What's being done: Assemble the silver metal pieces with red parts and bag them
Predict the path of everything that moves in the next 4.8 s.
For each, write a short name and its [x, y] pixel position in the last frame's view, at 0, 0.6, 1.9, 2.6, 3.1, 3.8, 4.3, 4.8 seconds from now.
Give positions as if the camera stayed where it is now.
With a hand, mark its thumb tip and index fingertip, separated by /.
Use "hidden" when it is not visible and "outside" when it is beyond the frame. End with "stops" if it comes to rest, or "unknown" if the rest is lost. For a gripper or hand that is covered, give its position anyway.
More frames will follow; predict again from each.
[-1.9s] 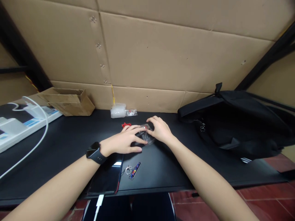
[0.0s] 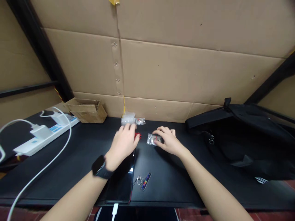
small clear plastic bag with parts: [153, 139] [153, 127] stops
round silver metal disc: hidden hidden [168, 134] [168, 134] [160, 137] [160, 138] [158, 139] [154, 135]
small red plastic part: hidden hidden hidden hidden [146, 145] [147, 148] [149, 148] [149, 134]
left hand: [140, 138]/[139, 132] [136, 160]/[133, 149] [137, 136]/[138, 135] [135, 139]/[136, 140] [144, 146]/[144, 146] [137, 160]/[134, 148] [147, 148]/[147, 147] [148, 134]/[150, 134]
right hand: [156, 141]/[154, 135] [157, 130]/[151, 129] [168, 139]/[165, 131] [168, 138]/[165, 132] [162, 143]/[157, 135] [162, 144]/[157, 135] [161, 145]/[155, 136] [156, 142]/[154, 130]

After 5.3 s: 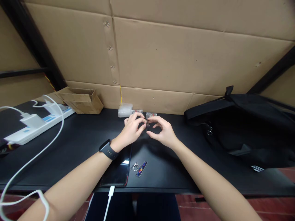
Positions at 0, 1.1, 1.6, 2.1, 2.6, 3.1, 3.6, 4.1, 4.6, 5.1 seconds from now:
round silver metal disc: [147, 125] [148, 130] [153, 133] stops
round silver metal disc: hidden hidden hidden [166, 126] [166, 126] [165, 123] [148, 123] [147, 125] stops
small red plastic part: [146, 124] [150, 129] [155, 132] [156, 132] [156, 132] [156, 132] hidden hidden hidden hidden
small red plastic part: hidden hidden hidden hidden [138, 123] [141, 123] [145, 123] [145, 124] stops
left hand: [146, 125]/[147, 125] [148, 131]/[150, 125] [133, 128]/[133, 127] [135, 129]/[134, 130] [138, 122]/[137, 124] [141, 123]/[141, 123] [145, 123]/[146, 123] [146, 124]/[147, 123] stops
right hand: [148, 132]/[148, 120] [151, 128]/[151, 130] [156, 131]/[157, 133] [167, 130]/[165, 125] [166, 130]/[164, 124] [166, 128]/[164, 120] [149, 130]/[150, 120] [147, 131]/[149, 120] [150, 125]/[150, 119] [149, 127]/[151, 120]

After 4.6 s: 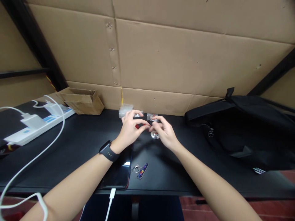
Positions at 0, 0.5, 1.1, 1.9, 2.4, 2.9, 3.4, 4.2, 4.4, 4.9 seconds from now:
round silver metal disc: [155, 135] [155, 135] [155, 135] [155, 134] [155, 135] [155, 134] [155, 134] [153, 132] [152, 125] [151, 127]
round silver metal disc: [150, 125] [149, 126] [149, 129] [144, 137] [144, 138] [144, 138] [144, 138] [147, 131] [147, 124] [149, 127]
small red plastic part: hidden hidden hidden [157, 132] [157, 132] [157, 132] [156, 132] [156, 130] [155, 124] [153, 127]
small red plastic part: [148, 126] [148, 126] [151, 128] [145, 135] [146, 136] [146, 136] [146, 136] [145, 129] [144, 124] [146, 126]
left hand: [147, 124]/[148, 125] [148, 126]/[148, 126] [151, 131]/[152, 126] [146, 135]/[146, 136] [133, 149]/[134, 138] [134, 149]/[133, 139] [135, 144]/[134, 133] [146, 129]/[146, 131] [147, 124]/[146, 126] [149, 126]/[148, 127]
right hand: [152, 125]/[152, 120] [151, 128]/[152, 120] [154, 129]/[155, 121] [157, 134]/[155, 133] [157, 134]/[155, 134] [158, 134]/[155, 134] [158, 134]/[155, 134] [157, 131]/[152, 129] [154, 125]/[154, 121] [151, 128]/[149, 122]

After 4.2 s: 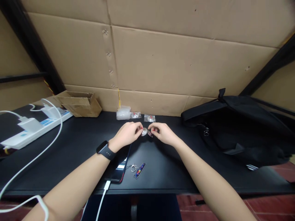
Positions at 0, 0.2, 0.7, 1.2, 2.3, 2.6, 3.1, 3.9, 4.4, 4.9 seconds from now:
round silver metal disc: [150, 133] [148, 126] [147, 127] [147, 127] [157, 119] [160, 117] [159, 120] [160, 137] [157, 137] [153, 137]
round silver metal disc: [144, 131] [144, 125] [146, 127] [146, 127] [156, 119] [158, 117] [158, 120] [159, 137] [156, 138] [152, 138]
small red plastic part: [153, 131] [151, 125] [150, 127] [150, 127] [160, 121] [162, 118] [162, 121] [161, 135] [159, 135] hidden
small red plastic part: [142, 130] [141, 125] [143, 127] [143, 127] [153, 120] [155, 118] [156, 120] hidden hidden hidden
small clear plastic bag: hidden hidden hidden hidden [124, 113] [150, 133] [152, 141] [151, 133] stops
left hand: [143, 130]/[143, 132] [144, 125]/[143, 126] [145, 127]/[145, 128] [144, 129]/[144, 128] [123, 114]/[123, 116] [140, 133]/[141, 133] [146, 144]/[148, 147] [146, 152]/[155, 145] stops
right hand: [154, 131]/[149, 130] [151, 125]/[151, 121] [148, 128]/[146, 122] [146, 132]/[145, 121] [156, 123]/[156, 115] [157, 123]/[157, 114] [157, 125]/[155, 115] [162, 145]/[154, 132] [158, 145]/[152, 132] [156, 139]/[151, 130]

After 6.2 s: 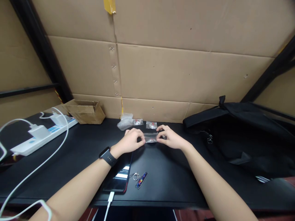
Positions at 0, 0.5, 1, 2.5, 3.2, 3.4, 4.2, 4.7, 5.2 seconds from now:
small clear plastic bag with parts: [151, 125] [151, 125] [151, 125] [151, 125] [151, 125] [151, 125] [143, 122] stops
small clear plastic bag: [150, 138] [152, 140] [153, 141] [150, 136] [152, 126] [152, 124] hidden hidden hidden
left hand: [145, 141]/[144, 143] [148, 142]/[145, 142] [148, 149]/[152, 141] [144, 139]/[144, 142] [133, 131]/[135, 131] [134, 132]/[136, 132] [136, 132]/[137, 135] stops

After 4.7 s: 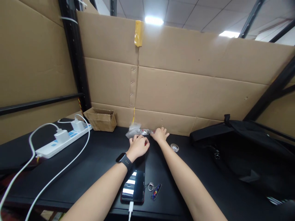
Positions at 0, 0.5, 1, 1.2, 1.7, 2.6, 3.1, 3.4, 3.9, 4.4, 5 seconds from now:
small clear plastic bag with parts: [151, 133] [151, 132] [157, 134] stops
small clear plastic bag: hidden hidden [159, 135] [161, 136] [163, 134] [165, 135] [167, 134] [170, 135] stops
round silver metal disc: [175, 147] [175, 147] [175, 147] [175, 147] [175, 147] [175, 147] [175, 147] [175, 146] [174, 146] [174, 141] [166, 142]
small red plastic part: hidden hidden hidden hidden hidden hidden hidden hidden hidden [146, 146] [154, 142]
left hand: [148, 143]/[148, 145] [148, 144]/[148, 145] [143, 141]/[144, 142] [141, 140]/[142, 140] [139, 140]/[138, 137] [141, 138]/[140, 135] [142, 138]/[143, 137] [146, 143]/[146, 143] [145, 145]/[145, 145] [145, 146]/[145, 146] [153, 142]/[154, 141]
right hand: [152, 133]/[156, 132] [154, 131]/[156, 132] [162, 136]/[159, 134] [164, 138]/[160, 138] [145, 137]/[142, 131] [167, 139]/[164, 136] [168, 136]/[166, 134] [172, 148]/[171, 142] [174, 149]/[172, 145] [173, 145]/[172, 139] [165, 148]/[164, 137]

